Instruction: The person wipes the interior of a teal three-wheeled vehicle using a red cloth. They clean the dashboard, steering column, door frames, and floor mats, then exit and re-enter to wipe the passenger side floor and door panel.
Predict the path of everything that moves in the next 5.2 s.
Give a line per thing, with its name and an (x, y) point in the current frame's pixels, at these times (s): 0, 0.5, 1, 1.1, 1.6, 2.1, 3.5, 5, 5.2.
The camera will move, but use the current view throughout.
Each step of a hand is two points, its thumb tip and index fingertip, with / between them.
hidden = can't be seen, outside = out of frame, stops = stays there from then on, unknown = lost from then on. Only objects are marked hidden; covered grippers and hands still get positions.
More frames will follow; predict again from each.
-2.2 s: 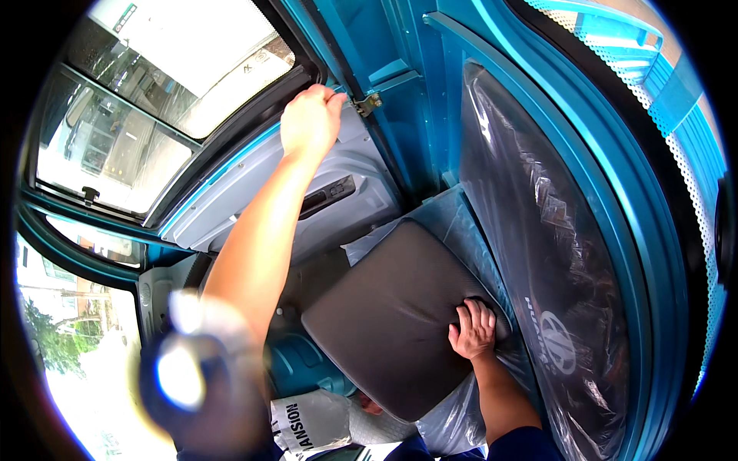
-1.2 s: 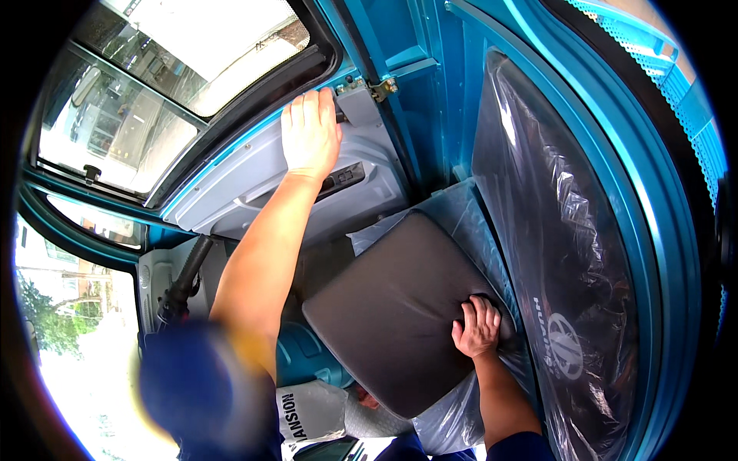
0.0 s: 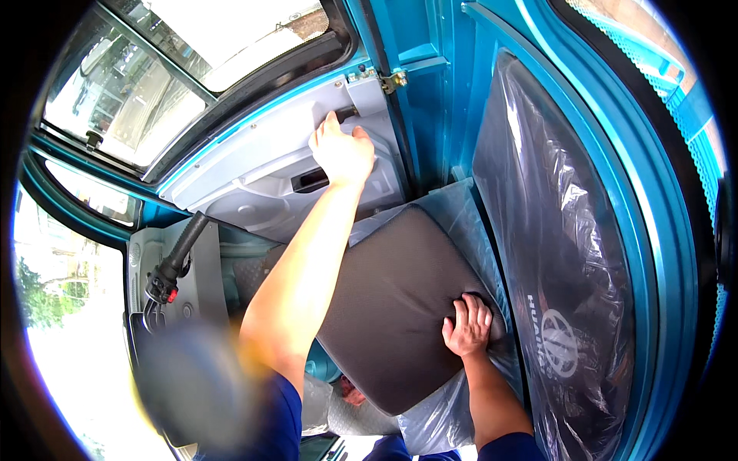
red cloth: (352, 393) (352, 393) (352, 393) (352, 393) (352, 393) (362, 403) outside hidden hidden
left hand: (356, 130)/(330, 116) (388, 176)/(359, 163) outside/(393, 452) outside outside outside outside outside outside
right hand: (447, 320)/(458, 300) (454, 316)/(464, 298) (464, 294)/(470, 278) (445, 300)/(451, 285) (386, 408)/(387, 389) (379, 387)/(372, 370) outside outside outside

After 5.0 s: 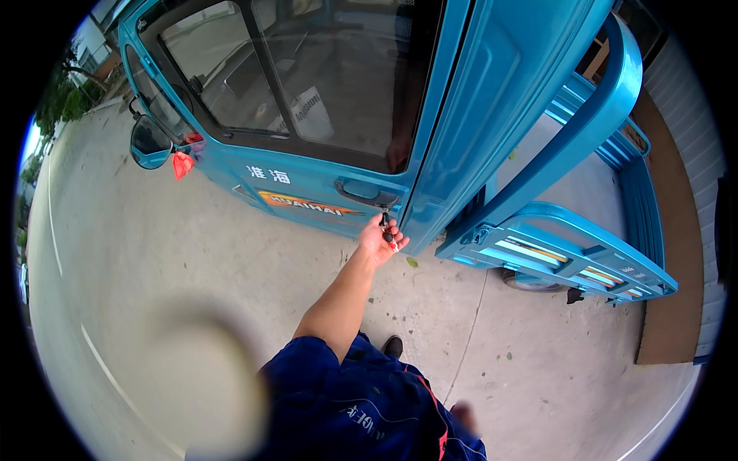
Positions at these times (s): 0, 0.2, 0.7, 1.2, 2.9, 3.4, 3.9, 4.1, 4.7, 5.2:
red cloth: (462, 414) (466, 409) (469, 327) (506, 137) (186, 186) (200, 134) (239, 98) (251, 84) (301, 50) (327, 37)
black-headed key: (385, 224) (381, 219) (344, 277) hidden (142, 138) (198, 78) (267, 30) (293, 17) (384, 19) (427, 32)
left hand: (380, 212)/(390, 222) (386, 215)/(378, 222) (352, 277)/(345, 281) (260, 401)/(267, 405) (141, 138)/(142, 142) (164, 132)/(162, 136) (250, 41)/(248, 43) (290, 17)/(290, 18) (382, 18)/(385, 20) (425, 30)/(429, 34)
right hand: (459, 408)/(455, 408) (461, 405)/(462, 400) (470, 334)/(473, 319) (497, 166)/(519, 143) (193, 199)/(196, 201) (202, 151)/(203, 153) (236, 113)/(237, 115) (250, 97)/(250, 99) (295, 63)/(295, 66) (327, 47)/(325, 50)

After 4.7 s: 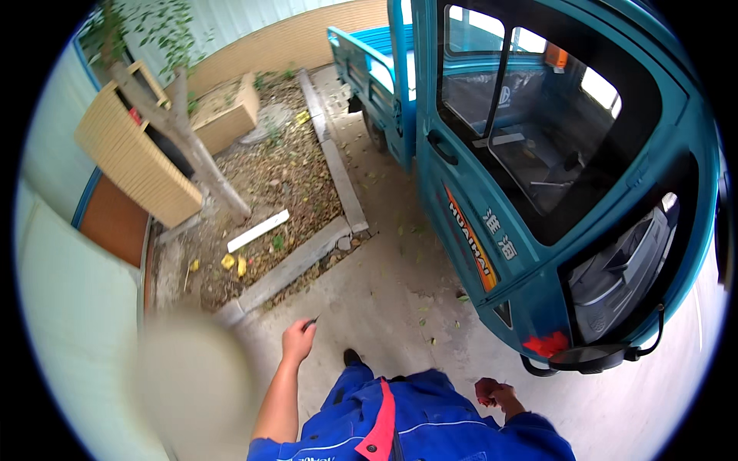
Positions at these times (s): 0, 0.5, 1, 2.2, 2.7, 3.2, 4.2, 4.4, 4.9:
red cloth: (488, 391) (444, 385) (390, 373) (348, 365) (345, 367) (345, 348) (323, 334) (336, 331) (391, 181)
black-headed key: (310, 324) (386, 171) (418, 154) (420, 158) (428, 155) hidden hidden hidden (417, 160)
left hand: (314, 328)/(311, 322) (387, 173)/(387, 169) (420, 155)/(420, 154) (421, 160)/(420, 159) (427, 157)/(424, 158) (431, 152)/(430, 161) (440, 152)/(451, 147) (431, 148)/(441, 145) (391, 167)/(403, 168)
right hand: (488, 396)/(490, 392) (418, 396)/(423, 395) (384, 373)/(394, 372) (342, 360)/(349, 361) (338, 364)/(341, 365) (339, 346)/(344, 347) (317, 330)/(324, 332) (319, 331)/(325, 331) (385, 194)/(403, 187)

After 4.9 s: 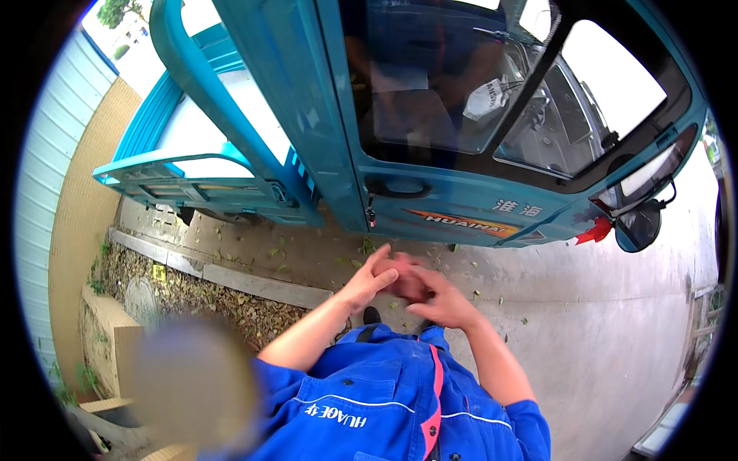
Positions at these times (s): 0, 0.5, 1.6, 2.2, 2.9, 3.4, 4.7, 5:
red cloth: (402, 277) (311, 325) (370, 240) (337, 238) (368, 248) (333, 284) (361, 353) (342, 360)
teal right cab door: (473, 161) (473, 161) (473, 161) (473, 161) (466, 169) (488, 158) (563, 315) (563, 315)
left hand: (388, 266)/(383, 246) (285, 301)/(312, 307) (368, 205)/(376, 214) (380, 215)/(369, 219) (373, 213)/(364, 221) (340, 267)/(336, 266) (380, 342)/(390, 320) (362, 350)/(368, 327)
right hand: (422, 296)/(421, 268) (381, 202)/(392, 193) (387, 217)/(393, 206) (390, 204)/(395, 189) (377, 200)/(391, 196) (378, 217)/(394, 213) (471, 367)/(474, 363) (466, 363)/(468, 361)

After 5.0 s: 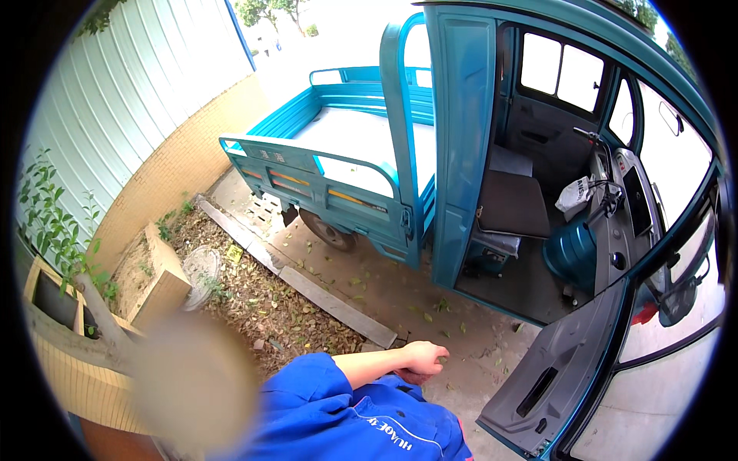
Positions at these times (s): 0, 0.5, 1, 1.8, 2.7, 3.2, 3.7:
red cloth: (413, 375) (408, 377) (421, 365) (454, 298) (586, 309) (572, 316) (538, 296)
left hand: (437, 368)/(446, 354) (432, 370)/(439, 356) (442, 353)/(445, 342) (473, 285)/(475, 283) (504, 246)/(507, 227) stops
right hand: (507, 420)/(509, 421) (501, 433)/(500, 437) outside (462, 433)/(468, 428) (579, 305)/(585, 305) (567, 315)/(567, 312) (542, 296)/(540, 290)

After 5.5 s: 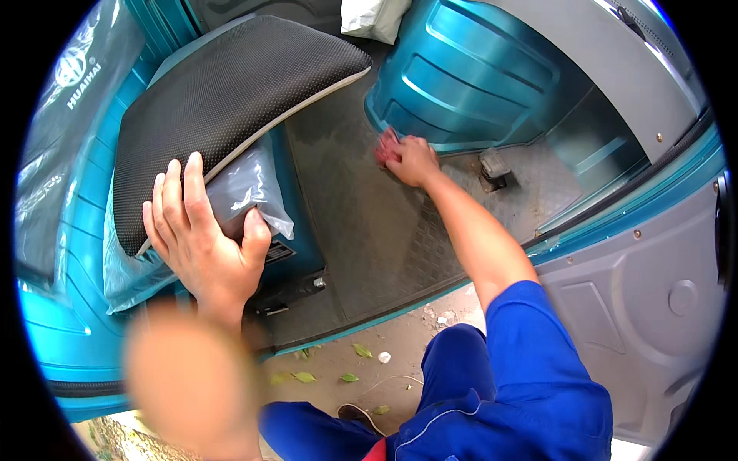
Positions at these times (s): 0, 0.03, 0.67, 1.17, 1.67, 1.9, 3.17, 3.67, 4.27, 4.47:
red cloth: (387, 149) (389, 154) (532, 154) (516, 212) (451, 190) (463, 169) (493, 159) (491, 195) (353, 226) (378, 234)
right hand: (387, 163)/(389, 151) (390, 165)/(393, 153) (516, 153)/(526, 137) (494, 206)/(499, 209) (456, 204)/(456, 196) (456, 189)/(462, 173) (479, 172)/(480, 161) (469, 194)/(482, 186) (352, 242)/(346, 227) (383, 210)/(382, 203)

